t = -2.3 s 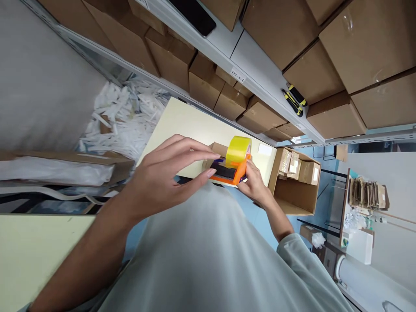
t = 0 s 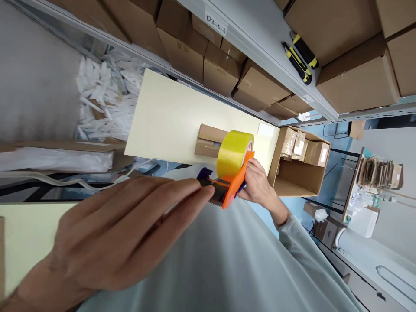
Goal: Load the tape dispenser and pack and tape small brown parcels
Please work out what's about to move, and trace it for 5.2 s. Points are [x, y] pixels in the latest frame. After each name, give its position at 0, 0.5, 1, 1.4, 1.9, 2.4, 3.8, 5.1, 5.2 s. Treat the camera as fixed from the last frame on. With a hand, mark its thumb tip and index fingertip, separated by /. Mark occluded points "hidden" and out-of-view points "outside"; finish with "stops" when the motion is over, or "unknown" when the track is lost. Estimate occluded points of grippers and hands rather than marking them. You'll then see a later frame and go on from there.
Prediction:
orange and blue tape dispenser with yellow tape roll: [231, 172] [238, 164] [229, 148] [226, 146] [224, 149] [222, 146] [267, 156] outside outside
small brown parcel with white label: [214, 142] [214, 142] [214, 142] [214, 142] [217, 143] [223, 142] [218, 143] [229, 145] [229, 145]
right hand: [230, 183]/[231, 180] [237, 179]/[242, 174] [225, 152]/[238, 155] [220, 151]/[236, 152] [216, 152]/[235, 153] [214, 150]/[232, 152] [264, 159]/[273, 161] [259, 21]/[259, 14] [254, 18]/[254, 11]

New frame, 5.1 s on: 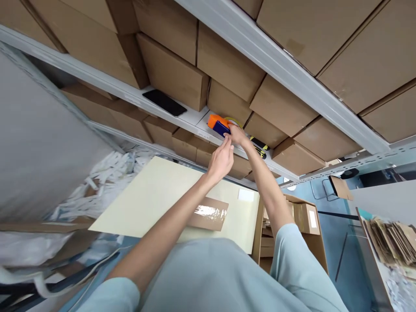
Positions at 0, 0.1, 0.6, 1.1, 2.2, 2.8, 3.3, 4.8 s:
orange and blue tape dispenser with yellow tape roll: [221, 126] [220, 127] [225, 133] [225, 133] [225, 133] [225, 133] [224, 129] [229, 133]
small brown parcel with white label: [208, 214] [208, 214] [208, 214] [203, 215] [196, 205] [186, 196] [180, 194] [180, 194]
left hand: [232, 148]/[232, 139] [227, 154]/[227, 146] [177, 210]/[172, 202] [199, 213]/[187, 211] [173, 222]/[173, 207] [176, 176]/[176, 167] [183, 153]/[188, 145] [163, 107]/[164, 100]
right hand: [226, 134]/[227, 131] [224, 133]/[225, 130] [231, 205]/[238, 196] [220, 215]/[227, 215] [208, 223]/[216, 219] [211, 186]/[217, 181] [224, 131]/[230, 126] [225, 139]/[232, 130]

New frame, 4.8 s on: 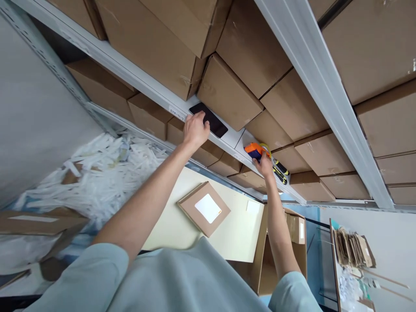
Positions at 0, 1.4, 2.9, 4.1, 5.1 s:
orange and blue tape dispenser with yellow tape roll: [256, 152] [241, 236] [240, 252] [237, 235] [245, 224]
small brown parcel with white label: [205, 209] [205, 209] [205, 209] [205, 209] [217, 210]
left hand: [207, 122]/[207, 112] [237, 258]/[234, 249] [196, 259]/[190, 260] [207, 223]/[201, 216] [205, 229]/[198, 214]
right hand: [254, 159]/[260, 150] [243, 256]/[236, 240] [242, 263]/[242, 252] [234, 247]/[238, 236] [243, 235]/[245, 228]

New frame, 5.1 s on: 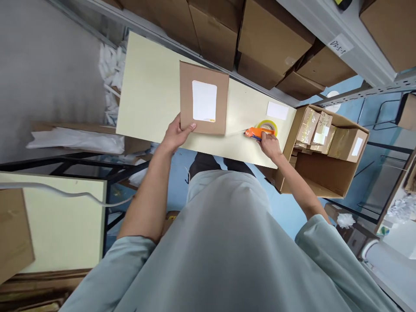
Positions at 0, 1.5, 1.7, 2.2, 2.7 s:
orange and blue tape dispenser with yellow tape roll: [262, 132] [259, 127] [249, 128] [239, 143] [258, 120]
small brown parcel with white label: [204, 99] [198, 123] [192, 122] [186, 111] [192, 113]
left hand: [195, 123]/[191, 110] [229, 140]/[230, 134] [228, 127]/[227, 116] [227, 130]/[227, 118] [225, 138]/[229, 128]
right hand: [258, 141]/[262, 136] [263, 134]/[259, 128] [253, 135]/[249, 130] [244, 146]/[238, 143] [255, 129]/[258, 120]

